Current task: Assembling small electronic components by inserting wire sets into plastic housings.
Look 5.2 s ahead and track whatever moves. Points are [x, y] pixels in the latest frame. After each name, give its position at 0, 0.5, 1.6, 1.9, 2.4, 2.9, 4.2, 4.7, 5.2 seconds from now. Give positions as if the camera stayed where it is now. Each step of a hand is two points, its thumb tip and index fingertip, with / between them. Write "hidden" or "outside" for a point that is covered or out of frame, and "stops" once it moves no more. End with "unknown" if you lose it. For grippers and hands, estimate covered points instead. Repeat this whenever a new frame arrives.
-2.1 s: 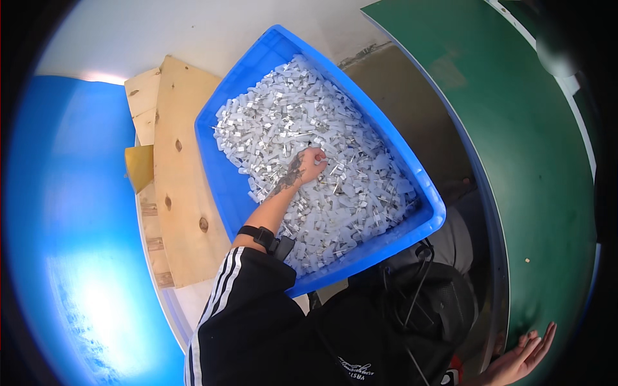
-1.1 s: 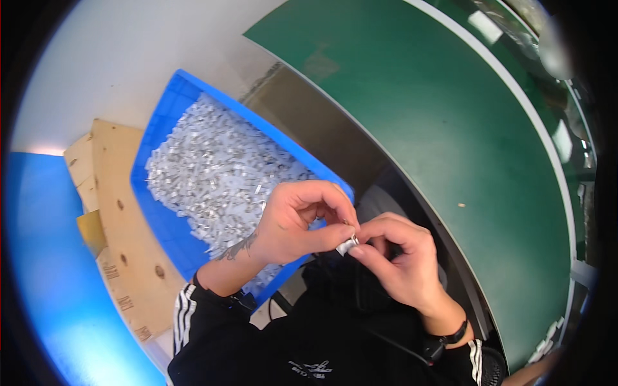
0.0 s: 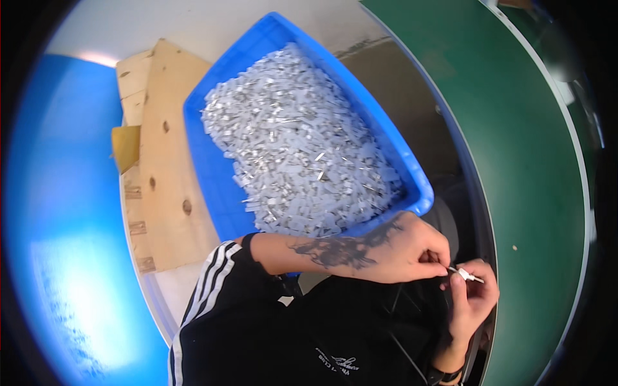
metal connector with short wires: [465, 275] [487, 282] [493, 312] [493, 310] [484, 302] [479, 310] hidden hidden hidden
left hand: [440, 270]/[439, 264] [319, 154]/[317, 146] [466, 288]/[493, 267] [461, 289]/[491, 269] [465, 290]/[488, 272] [461, 300]/[487, 280] [361, 166]/[370, 152] [278, 154]/[281, 142] [274, 148]/[274, 141]
right hand: [455, 273]/[460, 270] [482, 283]/[485, 280] [486, 305]/[497, 305] [486, 304]/[497, 303] [481, 298]/[494, 293] [475, 305]/[491, 301] [553, 327]/[563, 309] unknown

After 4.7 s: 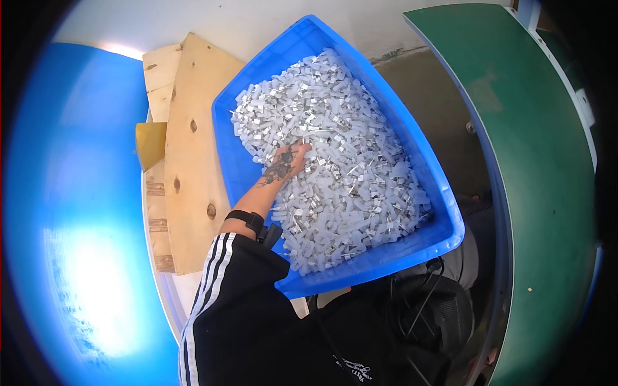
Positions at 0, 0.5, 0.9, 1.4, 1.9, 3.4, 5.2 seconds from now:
white plastic housing: hidden hidden hidden hidden [433, 268] [489, 344] hidden
left hand: [305, 162]/[308, 150] [301, 156]/[301, 149] [374, 174]/[374, 173] [365, 177]/[357, 175] [412, 262]/[418, 258] [477, 350]/[505, 333] [340, 176]/[340, 166]

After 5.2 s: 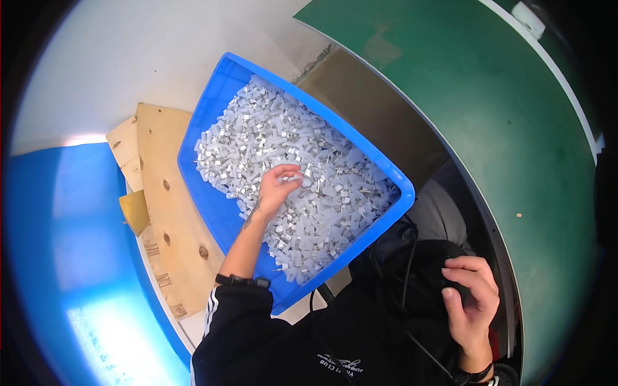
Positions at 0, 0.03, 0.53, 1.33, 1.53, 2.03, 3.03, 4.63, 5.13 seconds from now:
white plastic housing: hidden hidden [442, 294] [494, 287] [486, 278] [478, 277] [503, 290] hidden hidden
metal connector with short wires: hidden hidden [457, 301] [477, 289] [482, 287] [492, 280] hidden hidden hidden
white plastic housing: hidden hidden [410, 249] [434, 276] [439, 272] hidden hidden hidden hidden
left hand: [302, 182]/[300, 173] [303, 181]/[301, 171] [441, 270]/[441, 265] [474, 295]/[492, 277] [467, 282]/[491, 283] [439, 271]/[460, 266] [485, 299]/[509, 274] [261, 163]/[261, 166] [283, 176]/[276, 170]
right hand: [449, 287]/[453, 269] [446, 286]/[450, 268] [444, 290]/[455, 275] [485, 286]/[484, 273] [483, 286]/[483, 273] [479, 281]/[479, 270] [493, 291]/[495, 283] unknown

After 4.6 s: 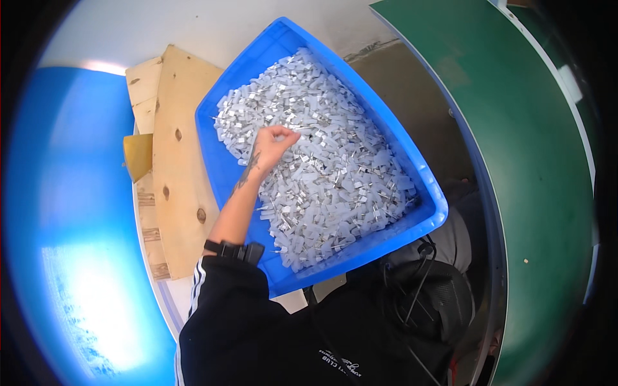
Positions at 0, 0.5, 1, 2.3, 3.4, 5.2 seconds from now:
white plastic housing: hidden hidden hidden [399, 215] [486, 327] hidden
left hand: [297, 135]/[294, 138] [307, 155]/[302, 147] [311, 146]/[304, 145] [392, 207]/[399, 207] [475, 333]/[498, 316] [310, 124]/[306, 118]

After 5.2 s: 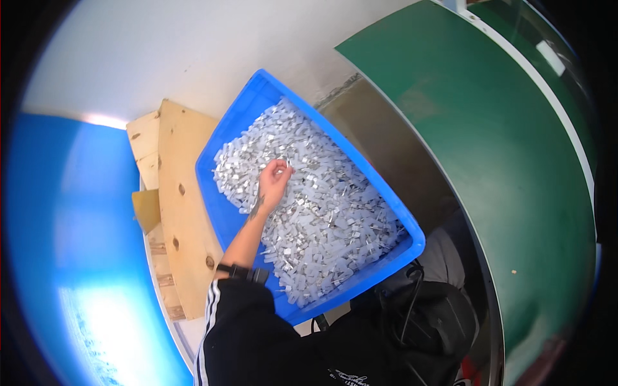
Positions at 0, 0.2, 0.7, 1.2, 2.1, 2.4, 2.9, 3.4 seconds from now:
metal connector with short wires: [287, 163] [367, 219] [462, 317] [483, 321] [548, 293] [543, 310] [528, 343] [513, 337]
white plastic housing: hidden hidden hidden hidden [505, 331] [504, 322] [514, 305] [508, 316]
left hand: [293, 171]/[289, 166] [357, 224]/[354, 200] [440, 317]/[447, 309] [462, 312]/[470, 306] [494, 338]/[516, 312] [497, 330]/[519, 308] [506, 318]/[521, 294] [499, 324]/[517, 301]
right hand: [543, 344]/[553, 327] [438, 309]/[456, 281] [453, 322]/[459, 314] [478, 320]/[483, 319] [546, 296]/[542, 291] [539, 310]/[538, 305] [524, 339]/[531, 337] [509, 328]/[520, 332]

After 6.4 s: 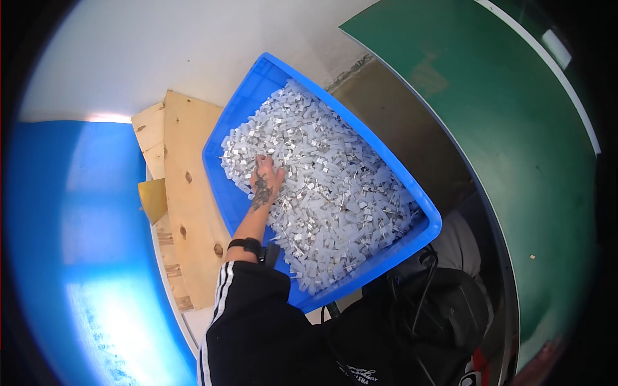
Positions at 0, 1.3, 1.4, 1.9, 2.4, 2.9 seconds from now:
white plastic housing: hidden [507, 311] [508, 318] [507, 329] [515, 334] [515, 332]
left hand: [277, 170]/[272, 166] [489, 331]/[516, 295] [496, 328]/[518, 305] [495, 333]/[518, 315] [498, 339]/[513, 326] [507, 339]/[525, 323]

